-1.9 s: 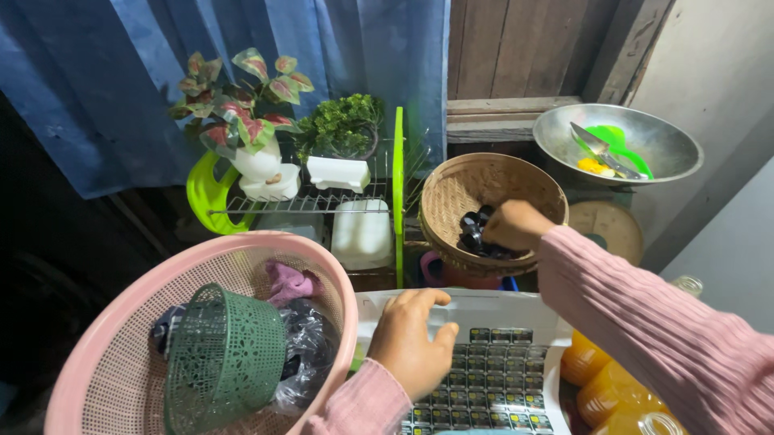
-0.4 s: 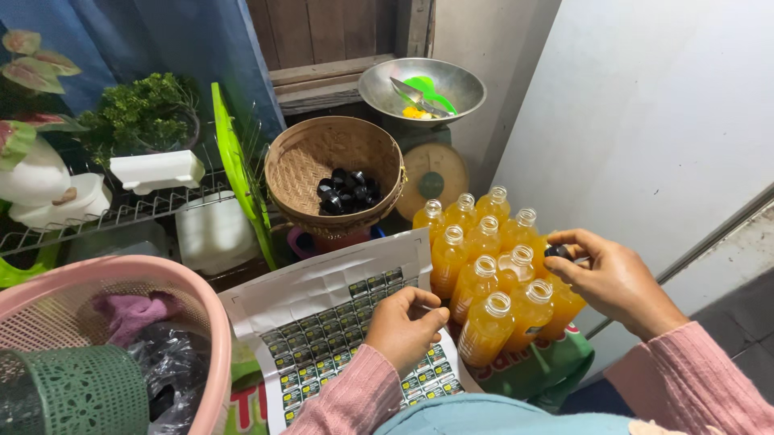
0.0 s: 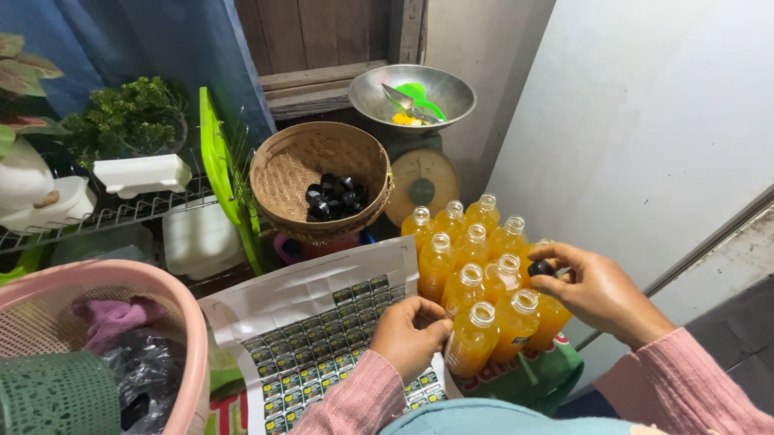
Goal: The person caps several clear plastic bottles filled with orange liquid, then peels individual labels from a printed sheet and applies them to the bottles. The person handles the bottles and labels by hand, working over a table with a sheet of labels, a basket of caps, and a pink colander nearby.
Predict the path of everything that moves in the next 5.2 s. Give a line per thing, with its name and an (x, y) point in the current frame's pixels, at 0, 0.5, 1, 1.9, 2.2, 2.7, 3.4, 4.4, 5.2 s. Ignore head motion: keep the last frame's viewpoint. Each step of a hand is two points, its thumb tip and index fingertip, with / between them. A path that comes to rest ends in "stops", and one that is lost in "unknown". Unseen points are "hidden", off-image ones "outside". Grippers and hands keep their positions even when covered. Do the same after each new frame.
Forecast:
black bottle cap: (542, 268) (562, 272) (526, 295) (525, 300) (535, 305) (627, 220) (445, 227) (414, 237) (420, 238)
clear bottle of orange liquid: (513, 326) (513, 326) (510, 329) (507, 333) (513, 335) (559, 287) (413, 300) (392, 305) (394, 306)
left hand: (449, 324)/(446, 320) (460, 328)/(454, 323) (448, 319)/(445, 316) (445, 322)/(443, 320) (448, 322)/(446, 319) (445, 280)/(452, 303) (381, 271)/(433, 288) (382, 279)/(421, 297) (388, 283)/(424, 297)
right hand: (529, 277)/(532, 258) (549, 282)/(549, 267) (515, 312)/(514, 284) (512, 312)/(512, 296) (519, 316)/(522, 302) (584, 256)/(578, 240) (421, 263)/(405, 233) (419, 266)/(386, 232) (416, 270)/(409, 224)

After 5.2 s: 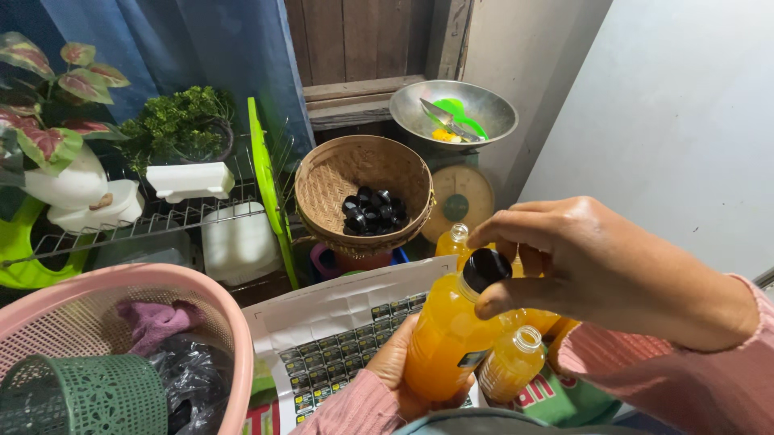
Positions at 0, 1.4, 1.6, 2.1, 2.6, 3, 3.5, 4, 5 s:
black bottle cap: (486, 269) (494, 284) (491, 274) (492, 299) (471, 298) (424, 321) (425, 360) (421, 363) (418, 364)
clear bottle of orange liquid: (450, 336) (457, 343) (455, 342) (450, 350) (435, 346) (408, 362) (412, 384) stops
left hand: (429, 307)/(466, 324) (439, 310)/(478, 329) (430, 310)/(463, 327) (431, 317)/(459, 329) (411, 313)/(442, 322) (379, 352)/(385, 319) (434, 399)/(421, 350) (430, 395)/(416, 348) (438, 402)/(418, 351)
right hand: (484, 303)/(472, 254) (509, 318)/(463, 272) (489, 300)/(466, 255) (502, 322)/(460, 294) (452, 342)/(433, 297) (419, 350)/(404, 317) (422, 379)/(411, 347) (421, 390)/(419, 354) (423, 377)/(405, 357)

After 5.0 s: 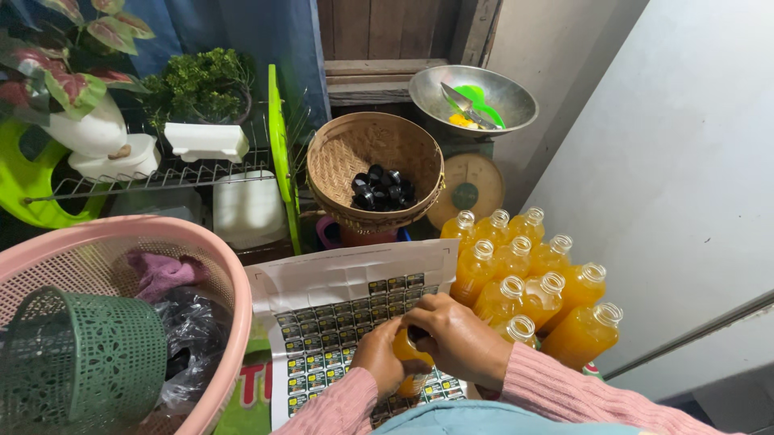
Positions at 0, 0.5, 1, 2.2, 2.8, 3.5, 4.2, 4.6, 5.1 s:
right hand: (421, 346)/(406, 325) (425, 349)/(403, 331) (413, 347)/(420, 315) (431, 339)/(410, 325) (425, 348)/(405, 331) (418, 364)/(409, 314) (425, 354)/(410, 321) (421, 352)/(417, 329) (422, 354)/(411, 326)

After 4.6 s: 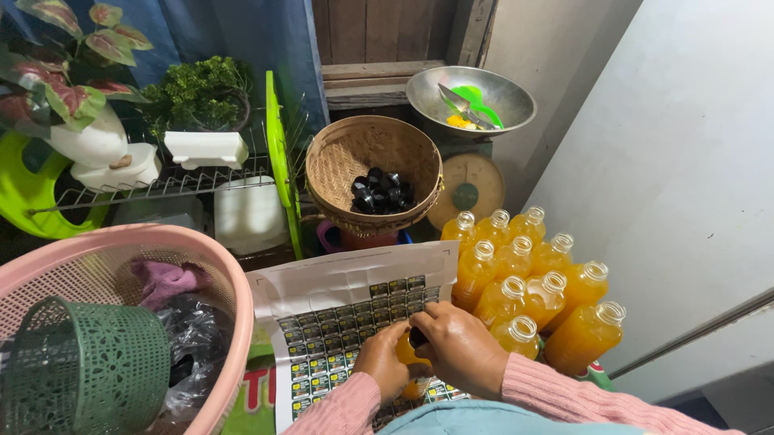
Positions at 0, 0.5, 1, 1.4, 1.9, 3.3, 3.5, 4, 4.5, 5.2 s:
black bottle cap: (418, 337) (419, 339) (419, 339) (419, 343) (392, 343) (339, 351) (338, 349) (314, 338) (280, 321) (209, 363)
clear bottle of orange liquid: (411, 358) (411, 359) (412, 360) (415, 362) (395, 363) (346, 364) (345, 361) (325, 346) (299, 334) (270, 363)
printed label sheet: (358, 334) (358, 334) (358, 334) (358, 334) (358, 334) (380, 288) (395, 260) (388, 110) (342, 139) (249, 129)
left hand: (433, 374)/(422, 326) (431, 374)/(419, 327) (436, 385)/(417, 322) (434, 387)/(412, 325) (404, 381)/(387, 330) (359, 383)/(330, 342) (362, 375)/(335, 329) (341, 364)/(311, 318) (315, 340)/(287, 306) (229, 372)/(227, 347)
right hand: (423, 353)/(418, 330) (424, 355)/(412, 327) (422, 355)/(413, 329) (421, 359)/(407, 329) (412, 372)/(395, 320) (524, 202)/(500, 180) (558, 169)/(535, 147) (652, 20)/(649, 32) (670, 5)/(670, 16) outside

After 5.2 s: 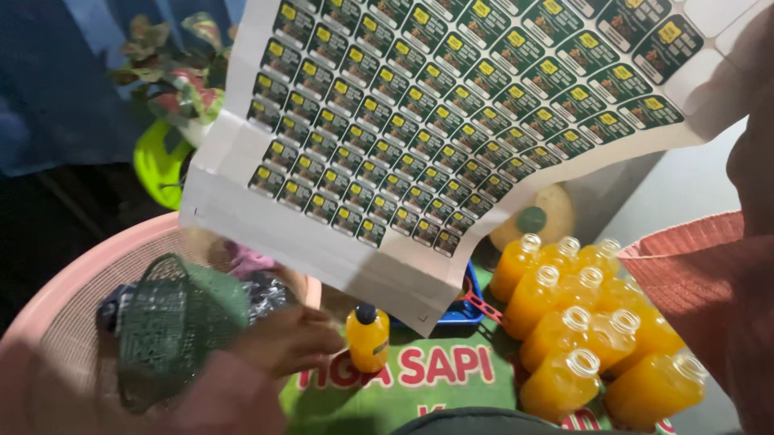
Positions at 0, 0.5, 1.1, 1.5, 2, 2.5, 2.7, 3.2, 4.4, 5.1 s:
printed label sheet: (411, 127) (251, 220) (224, 254) (217, 262) (225, 269) (229, 279) (235, 274) (182, 226) (241, 259) (253, 277)
left hand: (335, 337)/(329, 320) (89, 176)/(16, 166) (81, 218)/(75, 211) (78, 225)/(72, 219) (85, 235)/(83, 231) (104, 243)/(100, 249) (106, 243)/(101, 255) (16, 246)/(15, 257) (87, 233)/(85, 239) (139, 252)/(130, 249)
right hand: (712, 35)/(719, 40) (444, 85)/(447, 81) (340, 137)/(357, 139) (323, 189)/(350, 171) (293, 261)/(318, 209) (294, 280)/(327, 236) (302, 298)/(335, 258) (288, 282)/(307, 265) (319, 258)/(307, 259) (311, 308)/(335, 288)

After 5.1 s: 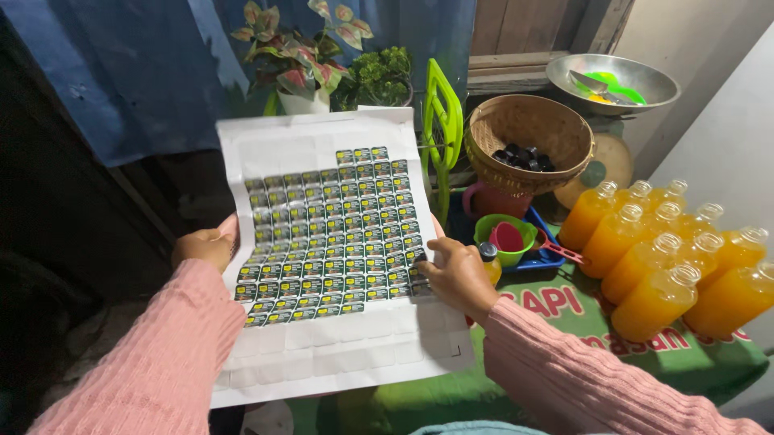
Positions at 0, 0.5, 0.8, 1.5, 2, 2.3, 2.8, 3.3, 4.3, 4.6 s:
printed label sheet: (333, 248) (338, 247) (343, 248) (330, 231) stops
clear bottle of orange liquid: (654, 303) (654, 303) (654, 303) (654, 303) (654, 303) (654, 303) (654, 303) (665, 301) (665, 305) (667, 293)
left hand: (232, 236)/(221, 234) (261, 210)/(251, 199) (326, 224)/(319, 207) (547, 243)/(527, 225) (648, 264)/(625, 259) (633, 280)/(636, 267) (651, 292)/(643, 279) (654, 288)/(642, 278) (661, 297)/(625, 245) (668, 302)/(623, 248)
right hand: (418, 265)/(432, 244) (423, 261)/(437, 245) (430, 257)/(440, 243) (582, 238)/(578, 232) (679, 249)/(670, 248) (689, 263)/(678, 251) (689, 264)/(686, 246) (682, 288)/(679, 260) (678, 288)/(673, 272) (682, 270)/(669, 251)

